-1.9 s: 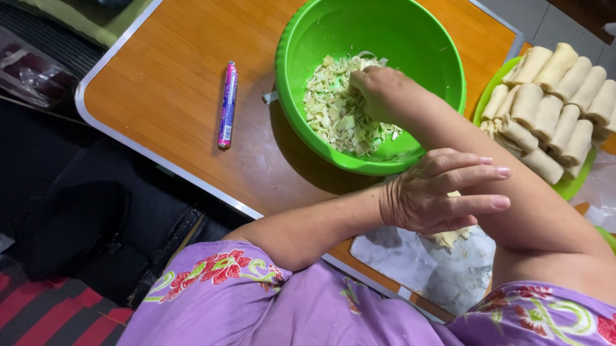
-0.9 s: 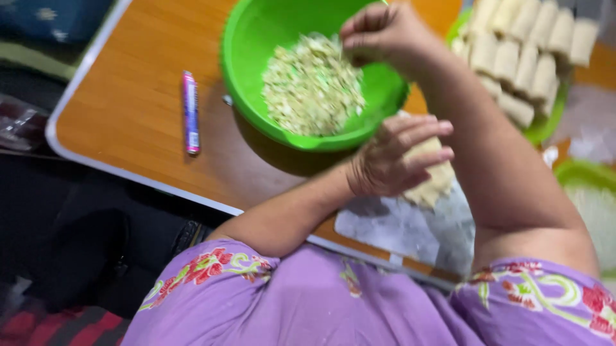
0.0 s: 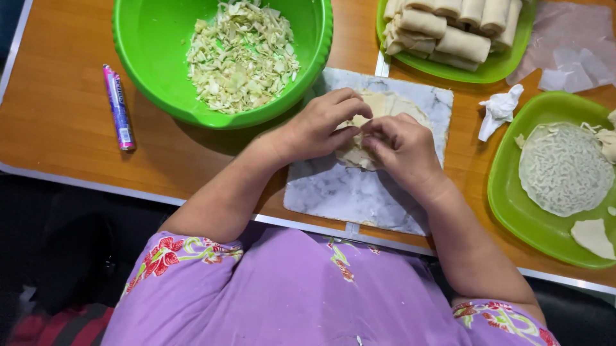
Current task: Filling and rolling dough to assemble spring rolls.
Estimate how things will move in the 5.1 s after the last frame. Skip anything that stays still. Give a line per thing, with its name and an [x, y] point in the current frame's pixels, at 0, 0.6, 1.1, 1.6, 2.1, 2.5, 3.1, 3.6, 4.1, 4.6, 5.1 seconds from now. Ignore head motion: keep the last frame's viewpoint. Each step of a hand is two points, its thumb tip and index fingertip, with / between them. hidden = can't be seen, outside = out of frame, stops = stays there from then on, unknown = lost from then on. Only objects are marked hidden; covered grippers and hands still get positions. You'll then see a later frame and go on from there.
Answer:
left hand: [360, 131]/[366, 116] [365, 154]/[367, 120] [364, 149]/[361, 121] [360, 141]/[363, 126] [360, 145]/[366, 126] [359, 138]/[360, 128] [351, 154]/[361, 145] [338, 178]/[345, 151] [349, 160]/[338, 155] [352, 145]/[350, 135] [357, 141]/[361, 131]
right hand: [367, 141]/[368, 130] [384, 138]/[382, 125] [368, 142]/[368, 136] [369, 140]/[368, 130] [368, 158]/[371, 123] [366, 147]/[370, 127] [358, 171]/[364, 159] [362, 172]/[372, 159] [368, 161]/[374, 160] [372, 143]/[371, 132] [375, 143]/[380, 138]

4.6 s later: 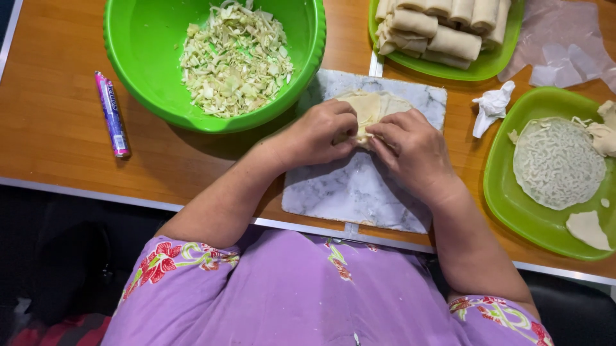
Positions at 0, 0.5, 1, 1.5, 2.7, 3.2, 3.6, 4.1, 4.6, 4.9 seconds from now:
left hand: [352, 144]/[350, 133] [357, 139]/[361, 129] [357, 138]/[357, 132] [359, 144]/[354, 137] [364, 150]/[377, 138] [364, 163]/[377, 138] [364, 169]/[379, 140] stops
right hand: [372, 141]/[370, 130] [375, 140]/[379, 136] [368, 157]/[372, 139] [376, 142]/[381, 125] [411, 144]/[414, 126] [406, 121]/[413, 116] [403, 110]/[420, 93] [410, 114]/[417, 94] [380, 104]/[385, 87] [379, 101]/[379, 88]

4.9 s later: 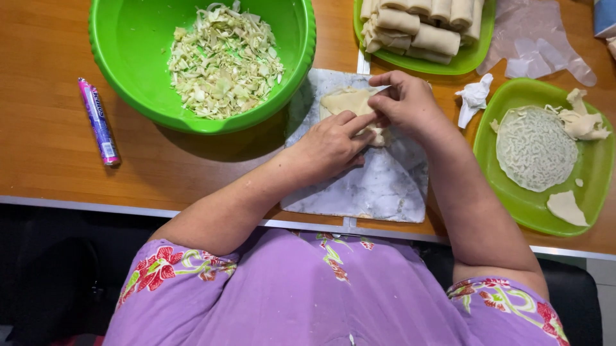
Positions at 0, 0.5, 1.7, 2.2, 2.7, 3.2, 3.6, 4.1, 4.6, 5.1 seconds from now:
pale spring roll wrapper: [358, 111] [359, 112] [359, 113] [363, 113] [362, 112] [363, 111] stops
left hand: [360, 168]/[374, 136] [359, 168]/[372, 134] [356, 169]/[372, 135] [360, 160]/[375, 136] [360, 159]/[374, 135] [356, 150]/[374, 135] [368, 145]/[376, 125] [368, 150]/[371, 139] [368, 144]/[372, 130] [364, 146]/[365, 136]
right hand: [372, 99]/[371, 85] [408, 103]/[402, 96] [383, 129]/[393, 107] [381, 131]/[377, 119] [380, 132]/[376, 120] [385, 135]/[374, 119] [382, 137]/[380, 126] [380, 137]/[379, 128] [381, 134]/[386, 125] [387, 133]/[384, 122]

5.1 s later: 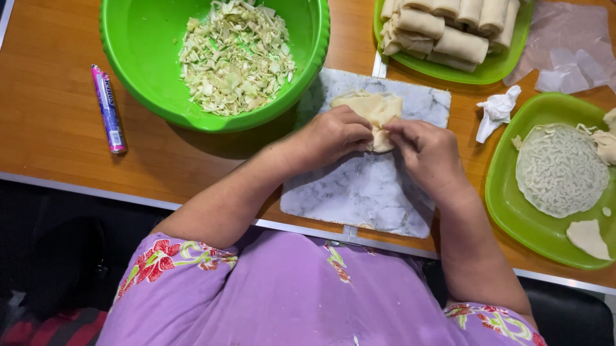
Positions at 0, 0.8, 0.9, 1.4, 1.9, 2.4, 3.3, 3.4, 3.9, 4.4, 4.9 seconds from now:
pale spring roll wrapper: [372, 116] [376, 120] [377, 119] [376, 121] [380, 122] [388, 121] [382, 121] stops
left hand: [367, 150]/[368, 139] [347, 119]/[361, 105] [341, 142]/[347, 116] [344, 132]/[329, 131] [348, 123]/[336, 126] [366, 125]/[355, 124] [364, 145]/[370, 129] [367, 146]/[369, 121] [355, 147]/[366, 137] [351, 145]/[357, 135] [362, 154]/[361, 139]
right hand: [392, 137]/[390, 126] [370, 151]/[373, 140] [369, 153]/[371, 138] [371, 155]/[372, 143] [373, 154]/[376, 142] [375, 154]/[378, 139] [375, 156]/[382, 142] [373, 156]/[378, 148] [370, 154]/[375, 143] stops

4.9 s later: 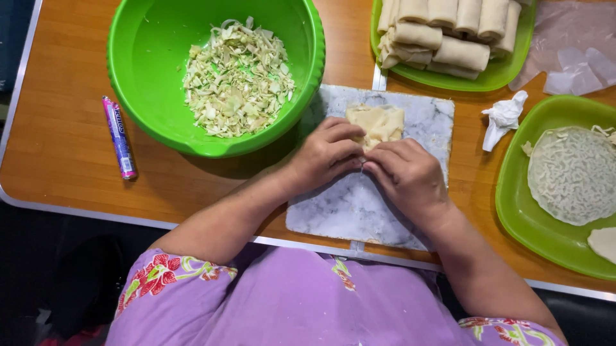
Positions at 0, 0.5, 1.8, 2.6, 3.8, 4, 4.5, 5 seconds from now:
pale spring roll wrapper: [374, 130] [372, 131] [370, 148] [368, 133] [376, 134] stops
left hand: [361, 165]/[358, 150] [363, 167]/[363, 146] [360, 163]/[366, 153] [357, 164]/[368, 144] [361, 169]/[374, 149] [360, 169]/[378, 139] stops
right hand: [367, 166]/[371, 154] [370, 162]/[376, 156] [341, 117]/[345, 110] [401, 117]/[404, 112] [404, 123]/[400, 110] [402, 131]/[406, 121] [398, 132]/[400, 124] [399, 133]/[393, 128]

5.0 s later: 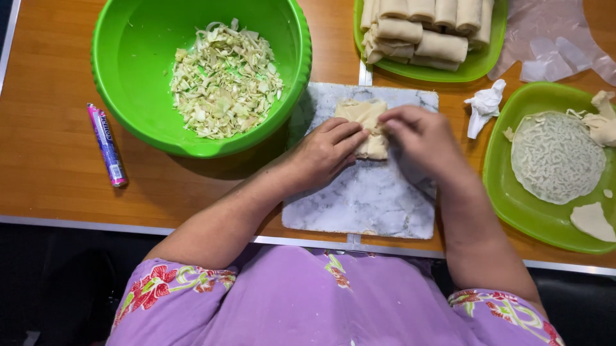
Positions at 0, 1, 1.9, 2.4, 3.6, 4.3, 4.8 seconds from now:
left hand: [355, 160]/[367, 132] [355, 158]/[365, 133] [355, 159]/[366, 134] [352, 157]/[357, 136] [349, 169]/[358, 141] [356, 151]/[360, 135] [355, 135]/[364, 120]
right hand: [389, 124]/[383, 120] [381, 130]/[378, 122] [383, 125]/[380, 119] [380, 155]/[385, 134] [375, 153]/[377, 142] [372, 153]/[377, 140] [377, 142]/[374, 122]

